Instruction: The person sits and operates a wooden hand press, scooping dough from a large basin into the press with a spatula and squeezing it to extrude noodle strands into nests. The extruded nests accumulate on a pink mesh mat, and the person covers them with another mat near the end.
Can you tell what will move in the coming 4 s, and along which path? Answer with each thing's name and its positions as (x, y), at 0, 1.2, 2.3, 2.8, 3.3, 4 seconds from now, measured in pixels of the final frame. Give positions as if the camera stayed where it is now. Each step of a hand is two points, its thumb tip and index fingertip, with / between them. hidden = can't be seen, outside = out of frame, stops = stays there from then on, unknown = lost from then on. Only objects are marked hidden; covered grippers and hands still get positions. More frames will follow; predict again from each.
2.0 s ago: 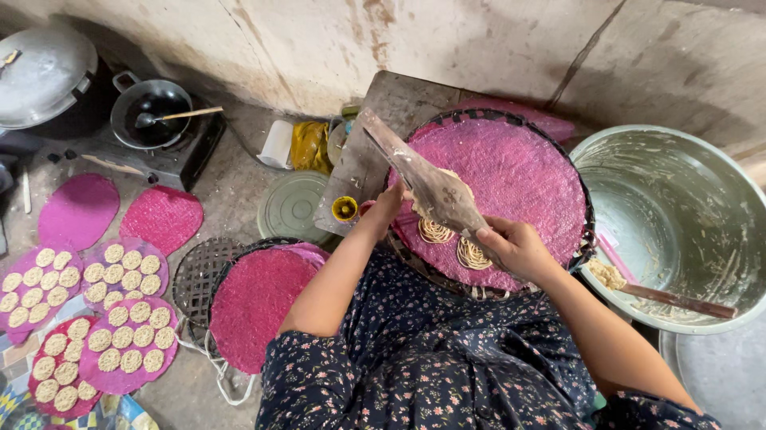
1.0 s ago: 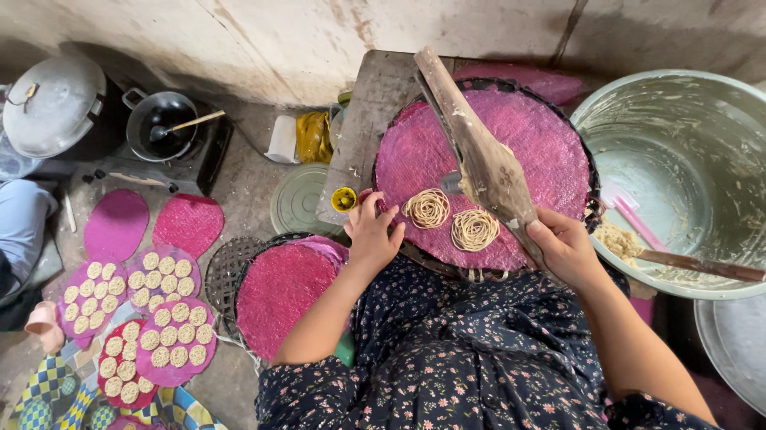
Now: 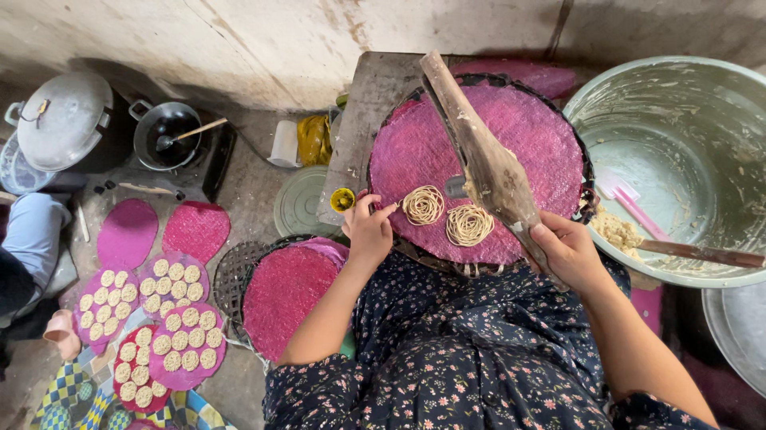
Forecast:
wooden press barrel with handles: (493, 185) (510, 190) (621, 216) (598, 195) (528, 145) (521, 179)
wooden press plunger with white piston: (503, 173) (521, 179) (672, 229) outside (667, 204) (592, 236)
left hand: (386, 223)/(395, 210) (393, 230)/(408, 216) (585, 227)/(583, 213) (597, 202)/(607, 184) (583, 173)/(586, 144) (550, 200)/(564, 156)
right hand: (534, 228)/(518, 220) (549, 237)/(529, 233) (625, 234)/(655, 198) outside (666, 241)/(688, 239) (687, 251)/(685, 261)

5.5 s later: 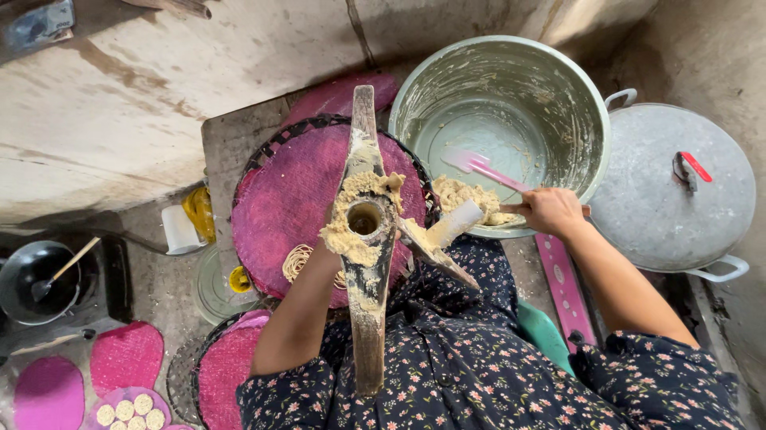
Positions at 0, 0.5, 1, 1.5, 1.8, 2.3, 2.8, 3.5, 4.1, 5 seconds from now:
wooden press barrel with handles: (365, 221) (388, 195) (401, 184) (379, 179) (419, 183) (441, 182) (409, 176) (420, 172) (446, 185) (438, 183)
wooden press plunger with white piston: (432, 245) (442, 231) (448, 236) (430, 247) (433, 245) (448, 245) (443, 245) (448, 242) (463, 243) (458, 239)
long wooden spatula: (524, 209) (544, 193) (511, 217) (553, 212) (576, 173) (553, 125) (602, 126) (583, 136) (524, 166) (580, 134)
scoop of pale dough: (476, 201) (476, 201) (479, 204) (492, 198) (506, 152) (449, 171) (407, 164) (416, 160) (444, 174) (437, 169)
left hand: (388, 198)/(396, 184) (403, 192)/(408, 176) (405, 182)/(411, 172) (385, 181)/(397, 179) (420, 194)/(425, 172) (440, 180)/(438, 172) (416, 163)/(428, 152) (425, 170)/(429, 172) (439, 182)/(433, 171) (439, 176)/(438, 164)
right hand: (515, 208)/(529, 206) (539, 192)/(553, 200) (499, 218)/(520, 218) (570, 219)/(579, 216) (610, 197)/(591, 181) (536, 159)/(520, 130) (596, 137)/(599, 112) (550, 151)/(562, 126) (500, 185)/(503, 170) (560, 145)/(578, 129)

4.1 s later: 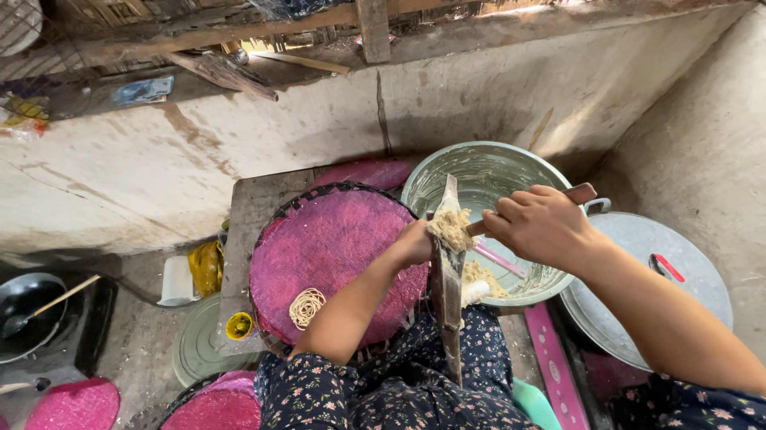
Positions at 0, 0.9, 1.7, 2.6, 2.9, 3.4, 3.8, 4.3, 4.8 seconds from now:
wooden press barrel with handles: (449, 245) (442, 242) (439, 240) (438, 239) (444, 243) (438, 232) (452, 231) (464, 233) (456, 229)
wooden press plunger with white piston: (461, 299) (458, 293) (459, 293) (458, 293) (460, 297) (456, 291) (477, 290) (489, 289) (478, 289)
long wooden spatula: (515, 216) (554, 193) (560, 203) (565, 202) (534, 204) (565, 218) (547, 227) (525, 240) (529, 242)
scoop of pale dough: (450, 228) (446, 220) (440, 218) (434, 217) (443, 222) (433, 214) (449, 214) (456, 215) (479, 207)
left hand: (443, 241)/(438, 233) (444, 235)/(443, 227) (447, 230)/(448, 220) (441, 235)/(442, 224) (445, 237)/(438, 230) (446, 224)/(447, 220) (454, 230)/(452, 220) (452, 227)/(452, 221) (449, 232)/(449, 226)
right hand: (496, 230)/(498, 218) (541, 201)/(553, 190) (560, 212)/(571, 191) (558, 207)/(572, 196) (516, 218)/(525, 206) (557, 224)/(567, 213) (558, 252)/(563, 241) (530, 250)/(542, 239) (536, 260)/(547, 249)

